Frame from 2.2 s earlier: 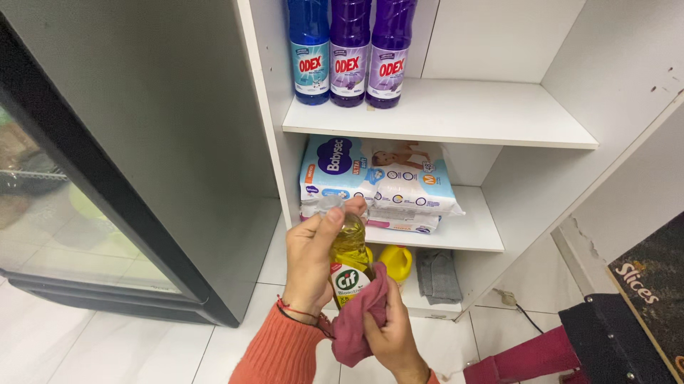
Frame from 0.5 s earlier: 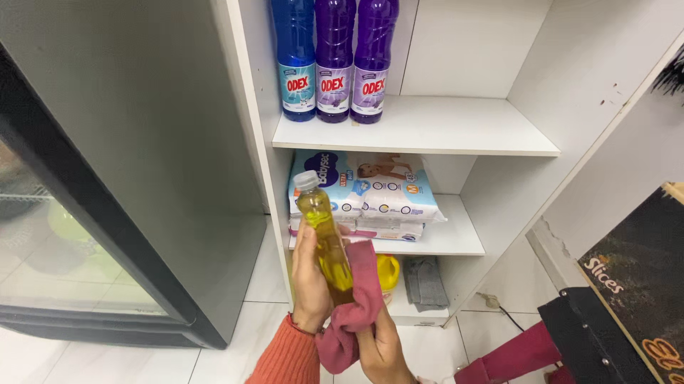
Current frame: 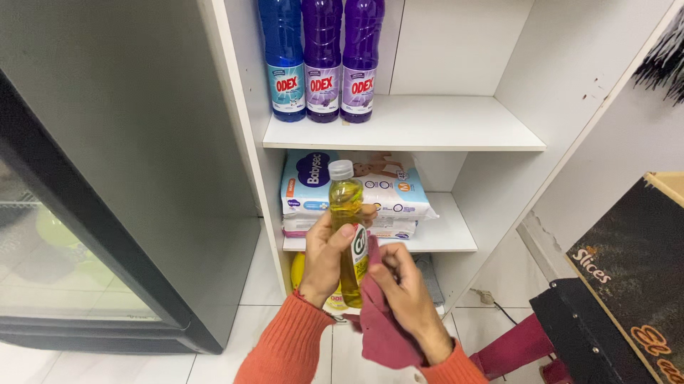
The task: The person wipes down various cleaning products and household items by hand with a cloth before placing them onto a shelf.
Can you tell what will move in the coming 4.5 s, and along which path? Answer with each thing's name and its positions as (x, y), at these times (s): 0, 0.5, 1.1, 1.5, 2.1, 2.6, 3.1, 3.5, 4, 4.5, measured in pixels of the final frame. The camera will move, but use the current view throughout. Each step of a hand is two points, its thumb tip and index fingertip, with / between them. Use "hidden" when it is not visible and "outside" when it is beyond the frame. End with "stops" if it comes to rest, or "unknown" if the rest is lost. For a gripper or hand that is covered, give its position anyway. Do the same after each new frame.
yellow Cif dish soap bottle: (349, 233) (406, 161) (410, 78) (396, 74) (394, 75) (395, 75) (400, 73) (398, 72) (386, 79) (384, 78)
dark pink cloth: (383, 322) (421, 225) (421, 139) (409, 146) (411, 151) (412, 146) (409, 147) (411, 145) (410, 151) (413, 153)
left hand: (353, 227)/(364, 207) (367, 143)/(367, 137) (377, 156)/(355, 153) (374, 157)/(349, 153) (372, 160)/(345, 157) (376, 159)/(345, 156) stops
right hand: (373, 264)/(373, 264) (389, 188)/(403, 158) (397, 102)/(408, 85) (389, 114)/(397, 92) (393, 120)/(392, 99) (410, 108)/(411, 98) (392, 113)/(405, 97) (392, 113)/(399, 97) (381, 123)/(385, 103) (394, 129)/(397, 105)

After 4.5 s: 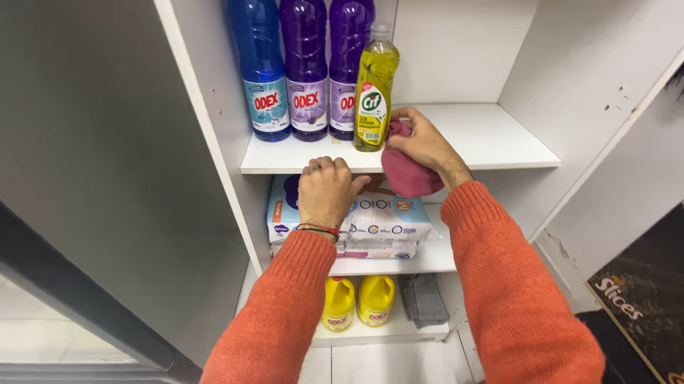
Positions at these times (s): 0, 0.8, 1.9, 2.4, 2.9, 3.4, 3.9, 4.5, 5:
dark pink cloth: (407, 169) (472, 303) hidden outside hidden hidden hidden outside (549, 137)
yellow Kolynos toothpaste box: hidden outside outside outside outside outside outside outside (504, 144)
yellow Kolynos toothpaste box: hidden outside outside outside outside outside outside outside (463, 192)
left hand: (369, 181)/(335, 172) (368, 239)/(354, 206) unknown
right hand: (385, 144)/(389, 116) (480, 256)/(474, 249) unknown

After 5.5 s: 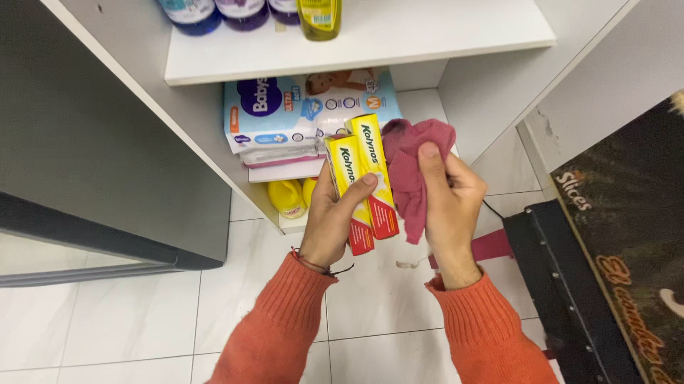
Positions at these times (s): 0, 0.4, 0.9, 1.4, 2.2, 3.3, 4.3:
dark pink cloth: (414, 169) (372, 188) (337, 235) (366, 202) (339, 223) (461, 134) (428, 66)
yellow Kolynos toothpaste box: (374, 176) (356, 184) (323, 189) (345, 197) (307, 200) (422, 44) (372, 1)
yellow Kolynos toothpaste box: (349, 194) (341, 210) (303, 202) (322, 234) (311, 230) (284, 241) (288, 252)
left hand: (377, 172)/(360, 153) (359, 198)/(355, 178) (315, 189)/(317, 173) (339, 227)/(338, 191) (320, 218)/(316, 199) (296, 229)/(291, 186) (303, 237)/(303, 202)
right hand: (419, 145)/(405, 170) (367, 217)/(354, 170) (343, 260)/(332, 252) (358, 186)/(359, 162) (332, 232)/(313, 206) (443, 82)/(452, 53) (410, 4)/outside

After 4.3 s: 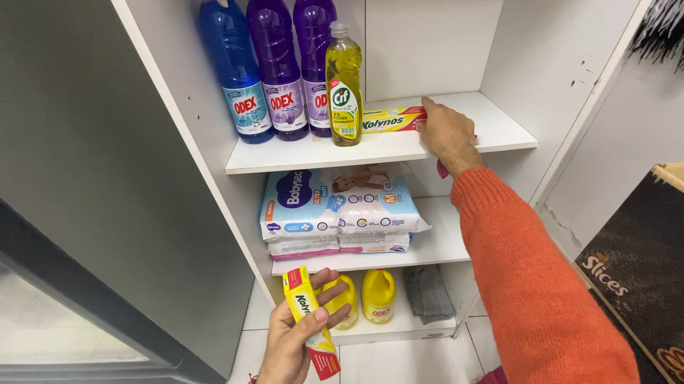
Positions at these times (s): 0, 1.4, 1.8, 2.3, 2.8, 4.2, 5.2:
dark pink cloth: (441, 165) (343, 307) (340, 286) (371, 311) (351, 275) (466, 256) (451, 133)
yellow Kolynos toothpaste box: (311, 322) (320, 265) (333, 262) (350, 258) hidden (393, 210) (401, 103)
left hand: (327, 304)/(329, 275) (304, 264)/(301, 245) (334, 279)/(326, 250) (341, 266)/(342, 240) (373, 296)/(347, 257) (360, 215)/(324, 176) (363, 177)/(347, 160)
right hand: (420, 121)/(424, 103) (354, 344)/(335, 306) (360, 291)/(339, 246) (370, 304)/(363, 272) (362, 307)/(345, 273) (423, 235)/(425, 205) (420, 117)/(423, 97)

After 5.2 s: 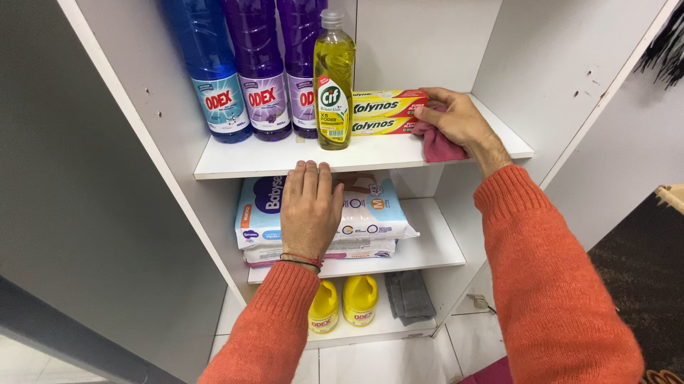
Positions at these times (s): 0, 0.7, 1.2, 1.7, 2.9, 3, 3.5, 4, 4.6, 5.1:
dark pink cloth: (437, 139) (427, 140) (441, 144) (446, 209) hidden hidden hidden hidden hidden outside
right hand: (405, 121)/(409, 98) (392, 122)/(398, 102) (408, 127)/(423, 102) (424, 201)/(436, 156) unknown

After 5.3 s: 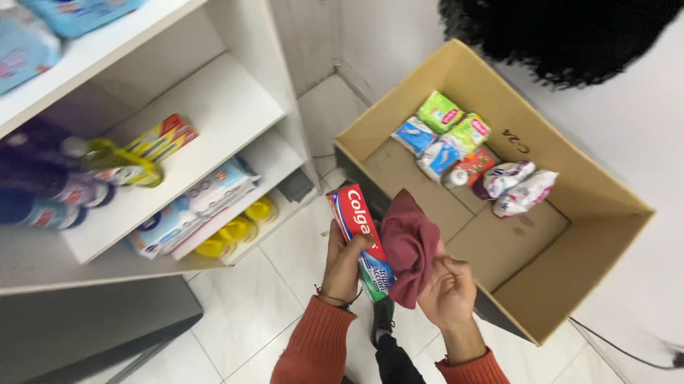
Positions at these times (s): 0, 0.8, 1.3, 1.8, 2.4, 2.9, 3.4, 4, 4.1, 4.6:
dark pink cloth: (409, 245) (230, 245) (241, 256) (222, 295) (260, 269) (241, 254) (283, 260) (267, 184) (264, 170) (254, 158)
red Colgate toothpaste box: (361, 241) (217, 249) (222, 249) (208, 292) (215, 269) (206, 278) (210, 266) (205, 162) (204, 153) (182, 154)
left hand: (370, 239)/(361, 218) (201, 250)/(205, 229) (217, 260)/(216, 240) (179, 301)/(195, 268) (188, 287)/(185, 270) (200, 291)/(187, 281) (192, 287)/(179, 279) (168, 196)/(143, 191) (167, 190)/(147, 192) (168, 188)/(154, 200)
right hand: (444, 259)/(422, 226) (248, 277)/(231, 273) (245, 274)/(245, 278) (240, 313)/(218, 300) (258, 260)/(250, 243) (239, 281)/(236, 286) (258, 235)/(248, 207) (233, 168)/(232, 147) (227, 156)/(225, 135) (209, 154)/(209, 130)

